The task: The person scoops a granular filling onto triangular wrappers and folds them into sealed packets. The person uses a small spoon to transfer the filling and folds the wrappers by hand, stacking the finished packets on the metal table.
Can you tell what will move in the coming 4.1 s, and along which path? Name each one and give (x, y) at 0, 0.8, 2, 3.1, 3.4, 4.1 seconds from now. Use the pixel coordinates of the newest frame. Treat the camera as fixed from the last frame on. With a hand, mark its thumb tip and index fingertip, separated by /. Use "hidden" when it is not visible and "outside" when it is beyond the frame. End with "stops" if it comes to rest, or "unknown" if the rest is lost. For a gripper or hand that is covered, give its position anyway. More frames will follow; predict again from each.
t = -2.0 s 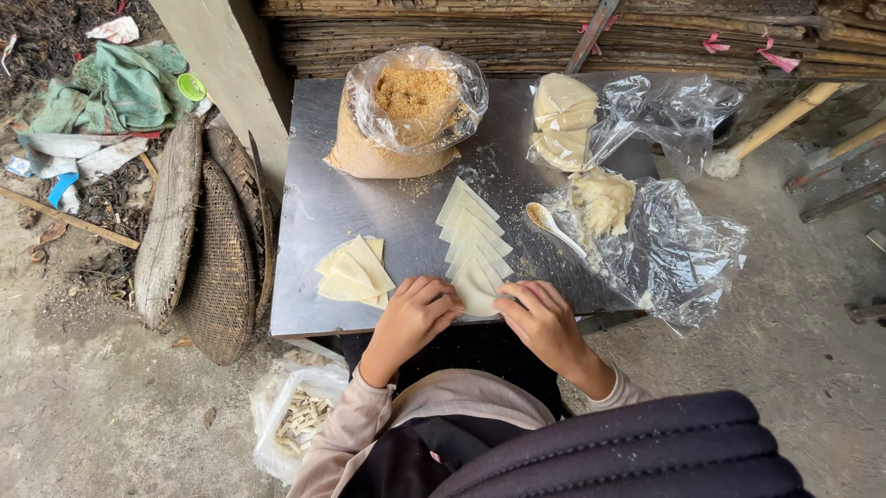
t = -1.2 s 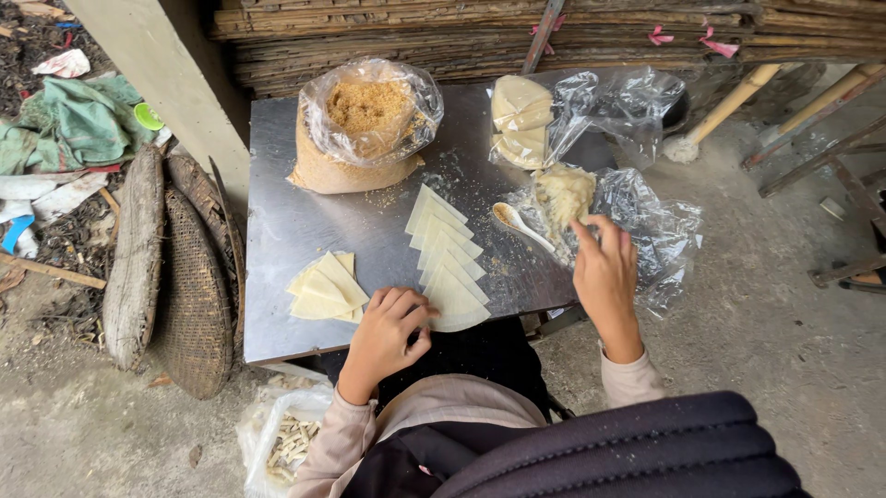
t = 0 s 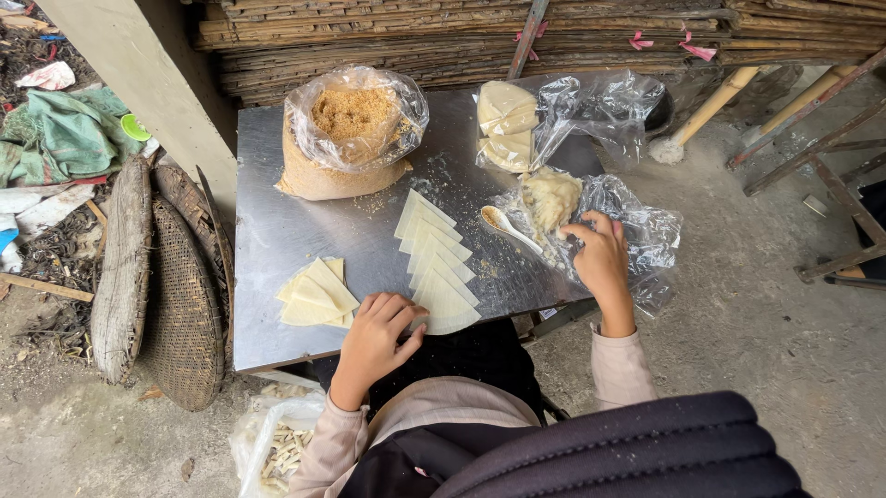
left hand: (422, 327)/(421, 314) (439, 317)/(413, 268) (437, 313)/(412, 269) (436, 314)/(417, 272) (437, 313)/(418, 270) (436, 293)/(419, 267)
right hand: (589, 250)/(565, 233) (478, 297)/(444, 287) (482, 256)/(451, 231) (468, 274)/(432, 250) (481, 240)/(447, 214) (461, 251)/(435, 229)

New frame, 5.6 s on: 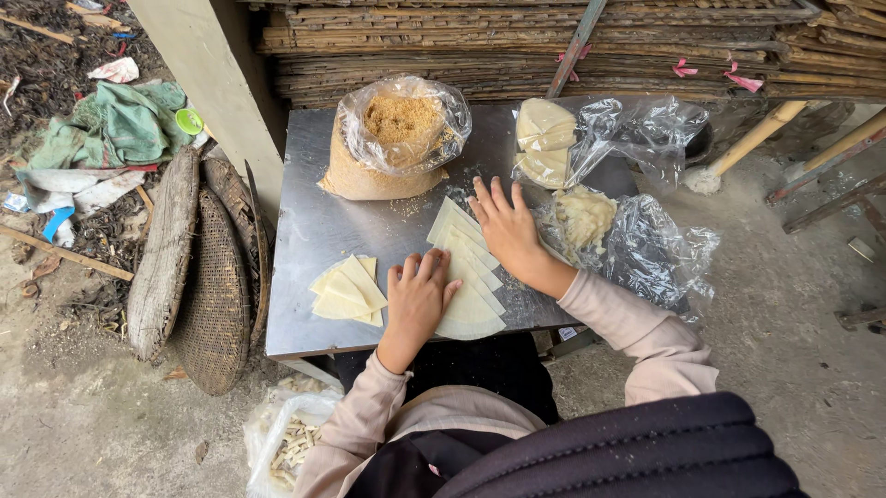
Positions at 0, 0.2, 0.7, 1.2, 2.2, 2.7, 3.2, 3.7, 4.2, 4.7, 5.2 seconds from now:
small white spoon: (538, 239) (538, 239) (538, 239) (538, 239) (538, 239) (538, 239) (538, 239) (534, 240) (530, 240) (527, 240) (514, 199)
left hand: (460, 281)/(443, 250) (459, 281)/(444, 250) (458, 281)/(443, 247) (458, 282)/(443, 248) (460, 282)/(439, 240) (458, 282)/(435, 245) (459, 282)/(435, 245) (459, 284)/(435, 247) (459, 284)/(436, 250) (437, 338)/(439, 323) (441, 338)/(438, 329)
right hand: (487, 225)/(467, 199) (485, 248)/(450, 229) (500, 220)/(466, 194) (611, 273)/(587, 253) (531, 242)/(507, 240) (475, 229)/(450, 205) (487, 228)/(448, 216) (486, 204)/(446, 185) (478, 198)/(457, 178) (543, 257)/(547, 246) (547, 198)/(535, 197)

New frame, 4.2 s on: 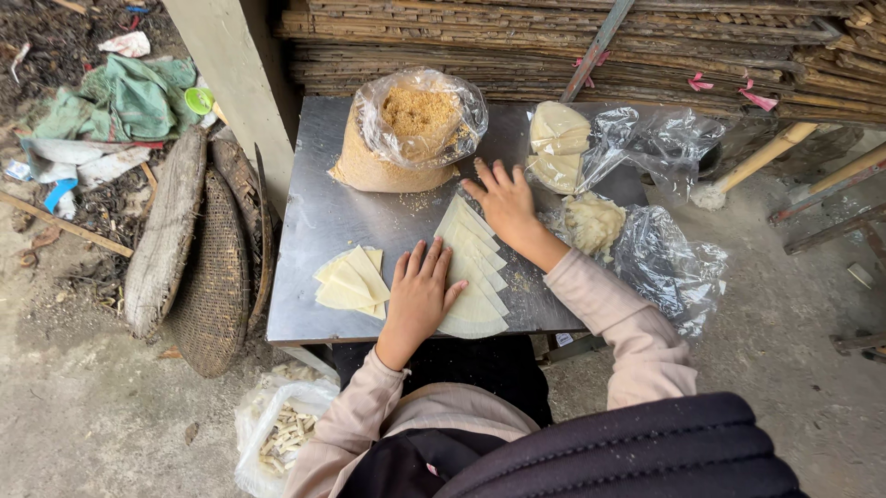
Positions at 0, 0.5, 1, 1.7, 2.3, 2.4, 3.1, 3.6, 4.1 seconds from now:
small white spoon: (543, 242) (540, 241) (531, 199) (435, 107) (473, 210) (480, 243) (487, 305) stops
left hand: (466, 280)/(445, 245) (442, 332)/(445, 317) (446, 332)/(443, 323) (448, 324)/(443, 318) (449, 327)/(448, 320) stops
right hand: (489, 196)/(468, 174) (550, 258)/(555, 248) (559, 199)/(546, 198) (456, 98)/(449, 101) (499, 201)/(490, 205) (504, 234)/(494, 236) (509, 304)/(502, 297) stops

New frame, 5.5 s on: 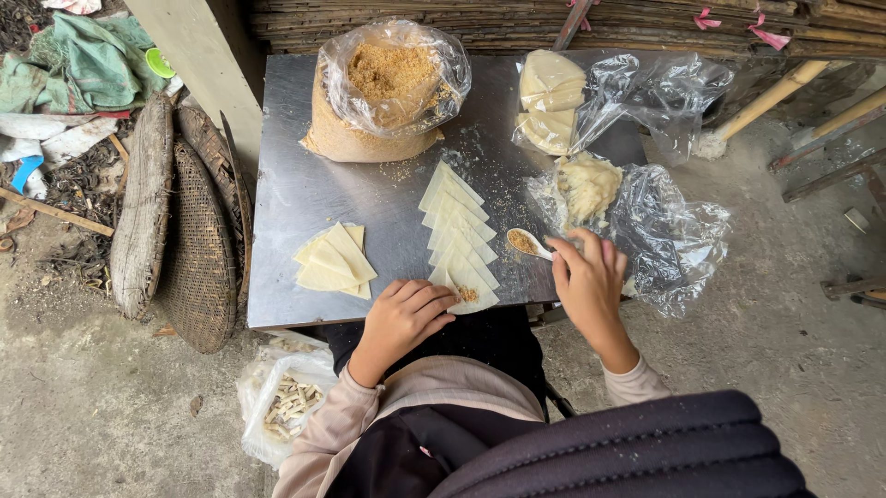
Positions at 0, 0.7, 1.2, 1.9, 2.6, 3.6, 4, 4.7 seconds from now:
triangular pastry wrapper: (468, 293) (470, 294) (464, 296) (460, 290) (460, 288) (455, 283) (456, 279) (454, 267)
left hand: (453, 318)/(453, 297) (450, 315)/(451, 301) (451, 314)/(450, 304) (453, 287)/(453, 278) (453, 288)/(450, 280) (454, 277)/(450, 271) (452, 281)/(453, 273) (450, 272)/(451, 260)
right hand: (556, 255)/(555, 242) (488, 309)/(490, 294) (472, 309)/(466, 292) (462, 284)/(465, 279) (462, 283)/(462, 278) (461, 282)/(459, 267) (461, 282)/(460, 263) (461, 275)/(462, 253)

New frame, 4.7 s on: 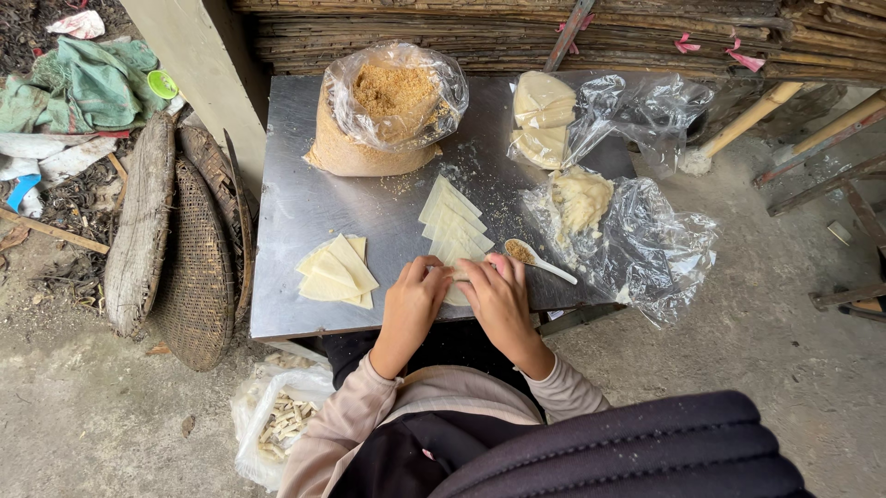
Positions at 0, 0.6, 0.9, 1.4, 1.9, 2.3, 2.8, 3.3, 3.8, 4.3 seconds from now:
small white spoon: (536, 260) (536, 260) (536, 260) (536, 260) (536, 260) (529, 257) (526, 257) (481, 275) stops
triangular pastry wrapper: (455, 274) (463, 269) (472, 253) (465, 248) (429, 303) hidden hidden hidden hidden hidden
left hand: (450, 281)/(451, 270) (447, 283)/(443, 278) (447, 287)/(446, 284) (447, 288)/(446, 283) (430, 313)/(430, 298) (305, 394)/(298, 392) (371, 371)/(375, 369) (437, 294)/(438, 287) (443, 292)/(439, 289) (450, 292)/(446, 288)
right hand: (460, 284)/(461, 263) (480, 282)/(457, 255) (478, 262)/(455, 232) (462, 252)/(463, 242) (466, 288)/(463, 265) (545, 257)/(552, 254) (539, 258)/(542, 258) (500, 274)/(497, 267) (503, 286)/(494, 272) (503, 287)/(492, 273)

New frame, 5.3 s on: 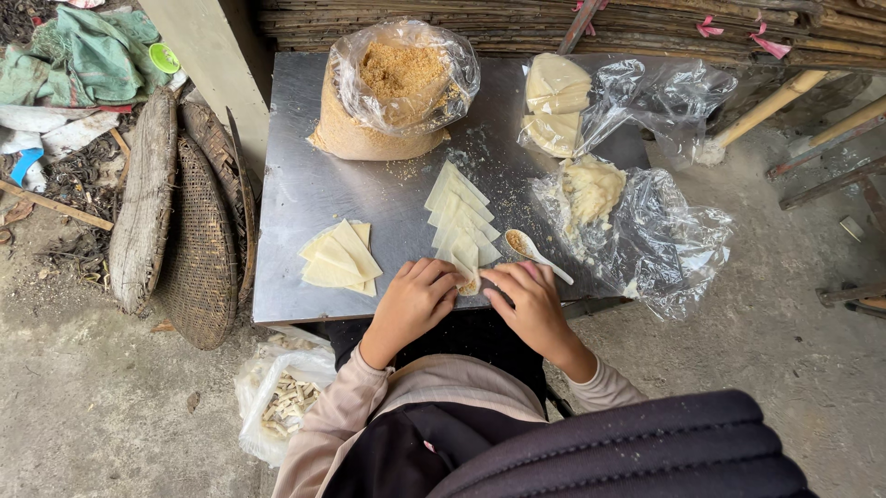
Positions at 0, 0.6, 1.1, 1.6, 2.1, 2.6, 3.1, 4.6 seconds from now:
triangular pastry wrapper: (467, 278) (464, 270) (464, 267) (461, 262) (463, 259) (462, 253) (462, 248) (484, 204)
left hand: (455, 293)/(460, 282) (457, 271)/(457, 263) (461, 277)/(459, 265) (460, 266)/(456, 259) (457, 263)/(457, 255) (455, 261)/(458, 249) (454, 263)/(457, 236) (454, 262)/(445, 250)
right hand: (485, 294)/(483, 273) (468, 271)/(470, 264) (469, 275)/(468, 266) (466, 271)/(466, 256) (465, 266)/(466, 253) (465, 258)/(465, 244) (466, 255)/(464, 245) (493, 211)/(498, 200)

